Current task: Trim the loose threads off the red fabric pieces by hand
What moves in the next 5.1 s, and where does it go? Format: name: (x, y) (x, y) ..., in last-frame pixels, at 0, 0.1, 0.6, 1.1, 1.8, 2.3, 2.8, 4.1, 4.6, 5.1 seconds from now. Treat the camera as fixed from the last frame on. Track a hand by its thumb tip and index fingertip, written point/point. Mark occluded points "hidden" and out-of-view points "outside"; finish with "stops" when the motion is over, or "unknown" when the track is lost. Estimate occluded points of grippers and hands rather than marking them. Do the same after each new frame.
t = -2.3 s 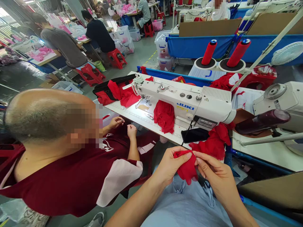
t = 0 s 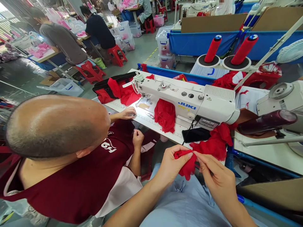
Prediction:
red fabric piece: (187, 164) (186, 164) (189, 166) (189, 166) (200, 173) (202, 170) (204, 163) (210, 161) (200, 165) (199, 167)
thin metal thread pick with handle: hidden hidden hidden hidden hidden hidden (227, 154) (240, 142) (295, 135) outside
left hand: (195, 153)/(192, 155) (195, 153)/(192, 155) (196, 153)/(193, 154) (198, 154)/(195, 155) (210, 160)/(203, 160) (212, 160)/(206, 159) (210, 158)/(200, 157) (201, 154)/(201, 152) (192, 147)/(187, 152) (194, 146)/(189, 152)
right hand: (201, 161)/(191, 153) (200, 160)/(191, 153) (199, 158)/(195, 155) (204, 162)/(194, 154) (211, 164)/(204, 160) (216, 160)/(211, 155) (217, 156)/(215, 157) (219, 156)/(214, 160) (208, 158)/(215, 165) (214, 166)/(217, 174)

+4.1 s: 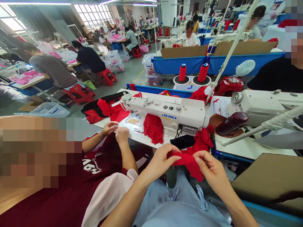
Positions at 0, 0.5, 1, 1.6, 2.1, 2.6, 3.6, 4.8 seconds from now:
red fabric piece: (188, 163) (182, 169) (180, 170) (184, 173) (193, 181) (191, 174) (186, 172) (184, 175)
thin metal thread pick with handle: (206, 143) (238, 131) (252, 136) hidden hidden hidden hidden hidden
left hand: (181, 158)/(181, 157) (173, 153)/(170, 159) (174, 152)/(173, 159) (177, 154)/(173, 160) (188, 166)/(184, 166) (187, 161)/(184, 163) (188, 161)/(186, 161) (189, 161)/(186, 163)
right hand: (193, 157)/(192, 162) (186, 160)/(194, 167) (188, 166)/(196, 174) (196, 165)/(202, 175) (196, 164)/(202, 175) (193, 161)/(197, 170) unknown

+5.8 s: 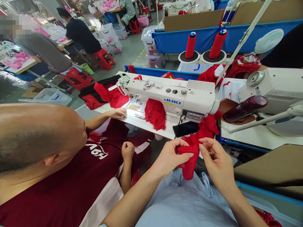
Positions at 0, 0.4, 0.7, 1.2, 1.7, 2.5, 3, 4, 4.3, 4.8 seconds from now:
red fabric piece: (189, 159) (189, 156) (187, 154) (187, 152) (187, 154) (187, 158) (188, 160) (188, 150) (187, 147) (188, 150)
thin metal thread pick with handle: hidden hidden (219, 142) hidden hidden (190, 144) (193, 148) (213, 138) (213, 138) (209, 139)
left hand: (196, 155)/(188, 151) (191, 156)/(191, 153) (191, 152)/(188, 150) (190, 145)/(187, 148) (192, 145)/(188, 149) (191, 144)/(189, 147) (192, 147)/(189, 149) (181, 146)/(176, 146) (179, 146)/(175, 144) (180, 145)/(178, 145)
right hand: (200, 147)/(198, 146) (201, 145)/(198, 150) (214, 142)/(211, 149) (194, 143)/(192, 149) (194, 143)/(193, 152) (204, 155)/(191, 144) (200, 153)/(188, 144) (207, 140)/(205, 144) (207, 140)/(205, 143) (204, 141)/(200, 145)

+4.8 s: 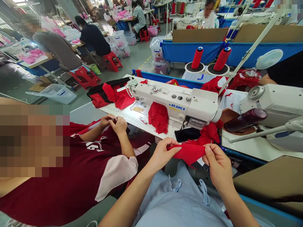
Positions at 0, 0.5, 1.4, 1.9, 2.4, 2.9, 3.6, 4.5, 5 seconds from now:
red fabric piece: (190, 153) (190, 158) (185, 161) (184, 158) (185, 161) (186, 160) (190, 161) (178, 148) (190, 156)
left hand: (183, 149)/(180, 149) (192, 151)/(188, 152) (190, 146)/(187, 151) (190, 146)/(187, 151) (190, 146)/(185, 152) (191, 147)/(187, 153) (198, 152)/(193, 157) (178, 134)/(178, 137) (186, 145)/(186, 147)
right hand: (206, 146)/(202, 150) (202, 147)/(199, 150) (200, 156)/(186, 144) (199, 156)/(186, 144) (194, 154)/(188, 146) (195, 156)/(187, 145) (196, 146)/(194, 149) unknown

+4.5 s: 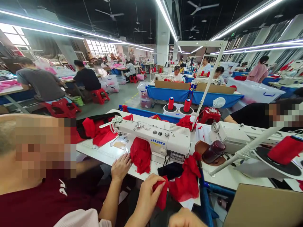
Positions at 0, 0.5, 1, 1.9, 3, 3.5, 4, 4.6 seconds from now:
red fabric piece: (161, 192) (172, 200) (176, 207) (194, 199) (196, 219) (184, 217) (174, 216) (175, 203)
left hand: (160, 174)/(161, 177) (168, 186)/(168, 189) (173, 187)/(173, 188) (184, 198)/(182, 205) (180, 197)/(181, 204) (177, 214)/(177, 212) (176, 211)/(181, 213) (179, 197)/(184, 197)

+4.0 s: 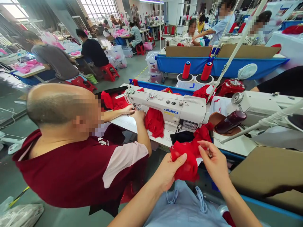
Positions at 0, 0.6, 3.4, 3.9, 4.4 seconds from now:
red fabric piece: (185, 161) (186, 154) (196, 150) (192, 149) (192, 149)
left hand: (189, 156)/(191, 160) (191, 149)/(195, 150) (198, 144)/(197, 135) unknown
right hand: (198, 147)/(196, 145) (195, 151)/(190, 149) (220, 179)/(217, 168) unknown

